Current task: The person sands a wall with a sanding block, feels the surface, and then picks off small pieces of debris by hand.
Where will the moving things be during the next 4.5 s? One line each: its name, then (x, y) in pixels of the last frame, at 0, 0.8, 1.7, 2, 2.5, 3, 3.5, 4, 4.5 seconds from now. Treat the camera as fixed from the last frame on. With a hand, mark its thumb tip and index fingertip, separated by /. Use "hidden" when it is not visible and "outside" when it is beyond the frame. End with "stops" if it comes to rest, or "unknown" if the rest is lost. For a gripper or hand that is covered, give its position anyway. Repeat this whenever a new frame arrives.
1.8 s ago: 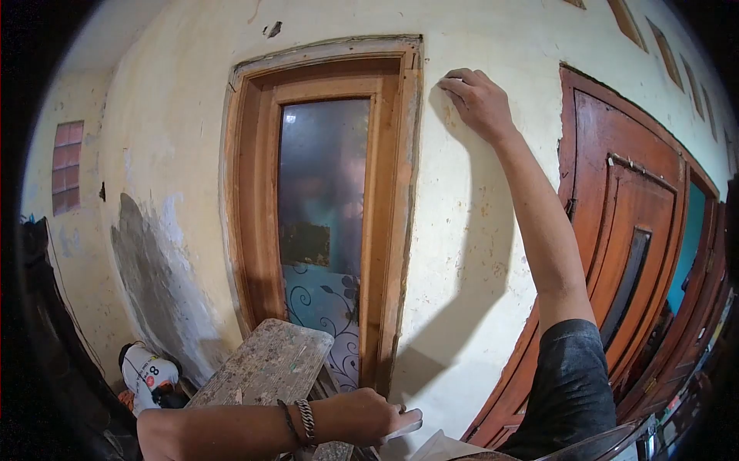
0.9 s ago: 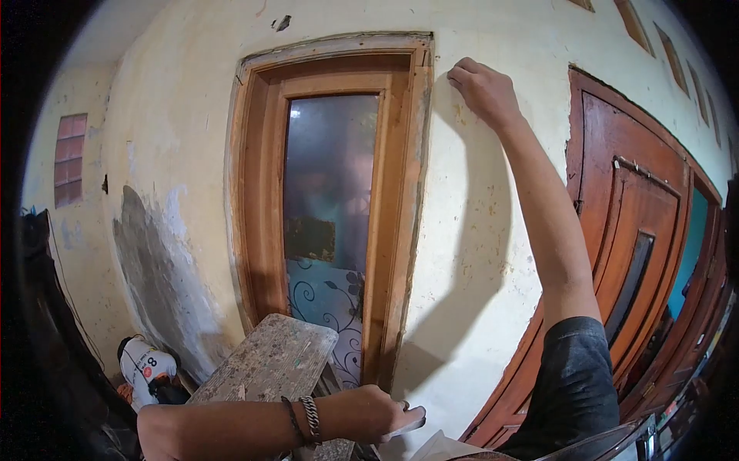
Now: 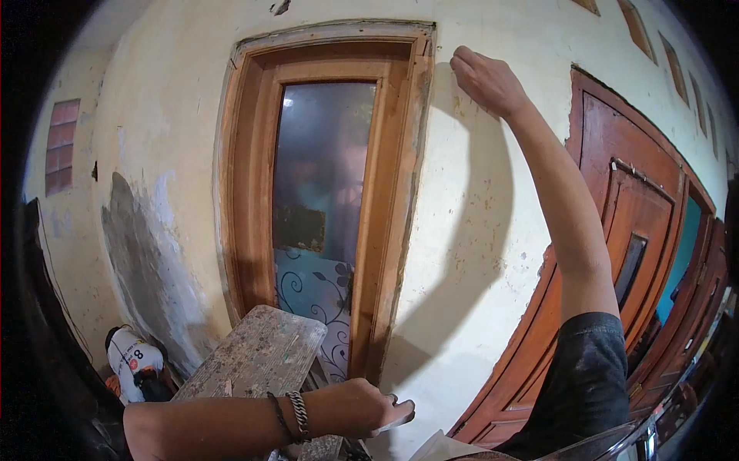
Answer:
right hand: (463, 72)/(459, 65) (458, 72)/(457, 71) (463, 77)/(456, 70) (463, 82)/(463, 80) (470, 104)/(473, 101) (474, 123)/(476, 119) (487, 141)/(489, 138) (468, 144)/(476, 135) (450, 134)/(454, 123)

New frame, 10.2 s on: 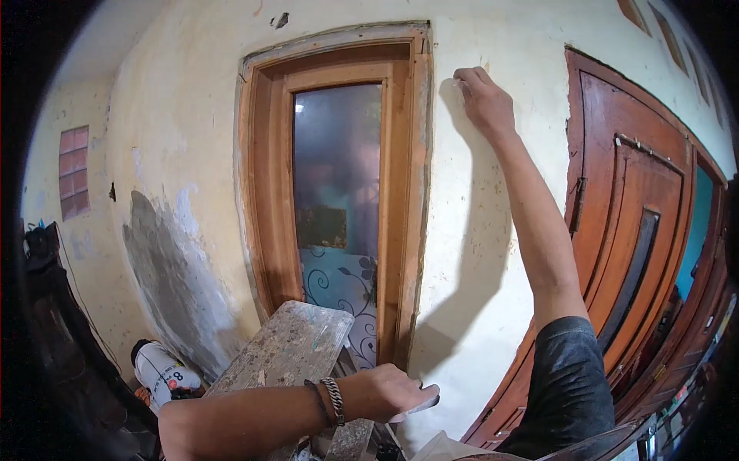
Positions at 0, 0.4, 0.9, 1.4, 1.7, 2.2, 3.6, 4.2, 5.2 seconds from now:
right hand: (463, 85)/(458, 79) (457, 81)/(455, 80) (467, 90)/(462, 83) (470, 107)/(467, 103) (450, 213)/(455, 208) (473, 121)/(463, 104) (455, 102)/(455, 87) stops

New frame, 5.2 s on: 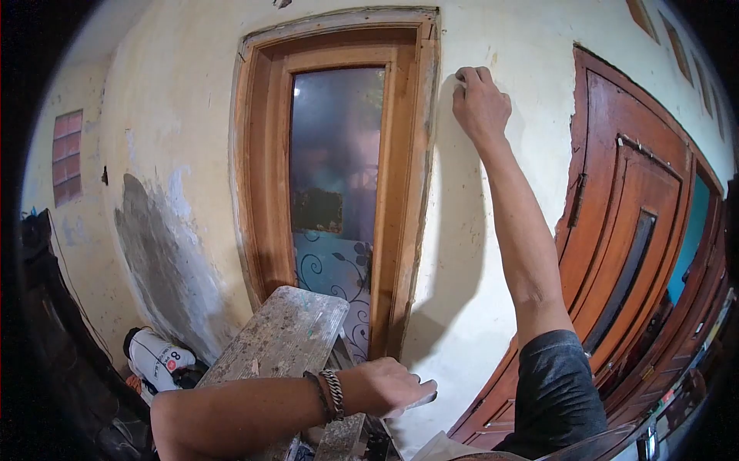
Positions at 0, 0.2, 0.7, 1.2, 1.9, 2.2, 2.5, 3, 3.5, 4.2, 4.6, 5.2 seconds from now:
right hand: (462, 89)/(461, 76) (472, 72)/(471, 64) (463, 70)/(472, 69) (473, 76)/(467, 67) (465, 72)/(460, 68) (468, 70)/(465, 68) (472, 79)/(462, 69) (470, 73)/(462, 68) (468, 72)/(461, 69) (470, 74)/(463, 70) (469, 79)/(462, 74) (464, 75)/(459, 69)

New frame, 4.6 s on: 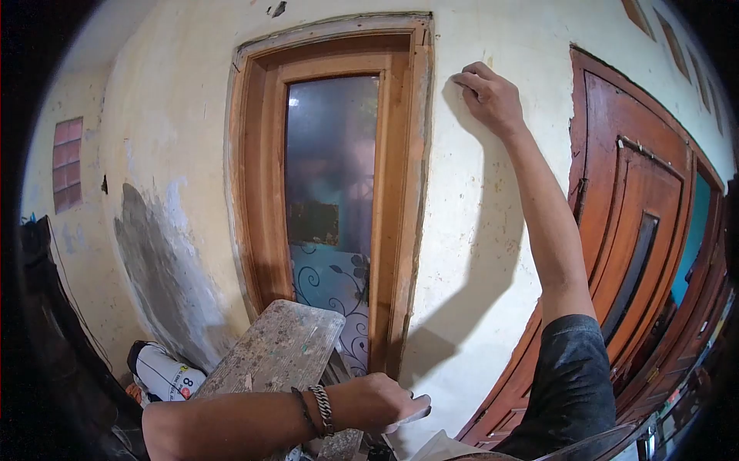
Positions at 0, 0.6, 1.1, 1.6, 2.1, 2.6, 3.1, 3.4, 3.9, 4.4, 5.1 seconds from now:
right hand: (464, 84)/(457, 80) (459, 80)/(454, 75) (460, 80)/(452, 74) (471, 88)/(453, 76) (466, 82)/(455, 76) (469, 79)/(453, 75) (466, 80)/(456, 75) (468, 80)/(455, 76) (462, 75)/(458, 71) (468, 81)/(458, 71) (470, 93)/(470, 88)

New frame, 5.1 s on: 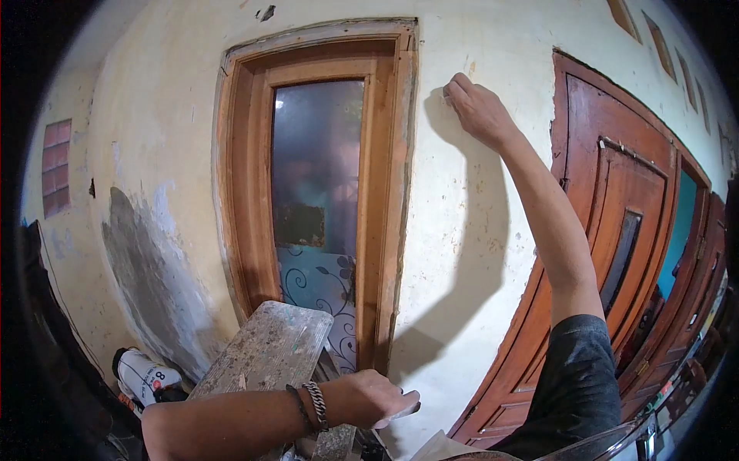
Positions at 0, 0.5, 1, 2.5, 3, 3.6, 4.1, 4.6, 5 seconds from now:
sanding block: (400, 411) (401, 411) (401, 410) (402, 408) (421, 396) (421, 382) (420, 379) (464, 338) (460, 342)
left hand: (392, 410)/(400, 402) (396, 413)/(417, 398) (396, 411)/(417, 396) (393, 406)/(408, 400) (405, 404)/(435, 384) (406, 400)/(436, 368) (415, 396)/(443, 354) (467, 171)/(472, 117) (449, 168)/(443, 118)
right hand: (453, 98)/(452, 92) (457, 112)/(459, 108) (462, 124)/(461, 117) (476, 149)/(477, 143) (462, 324)/(467, 327) (436, 389)/(436, 357) (407, 388)/(399, 368) (455, 344)/(461, 331) (456, 350)/(460, 333)

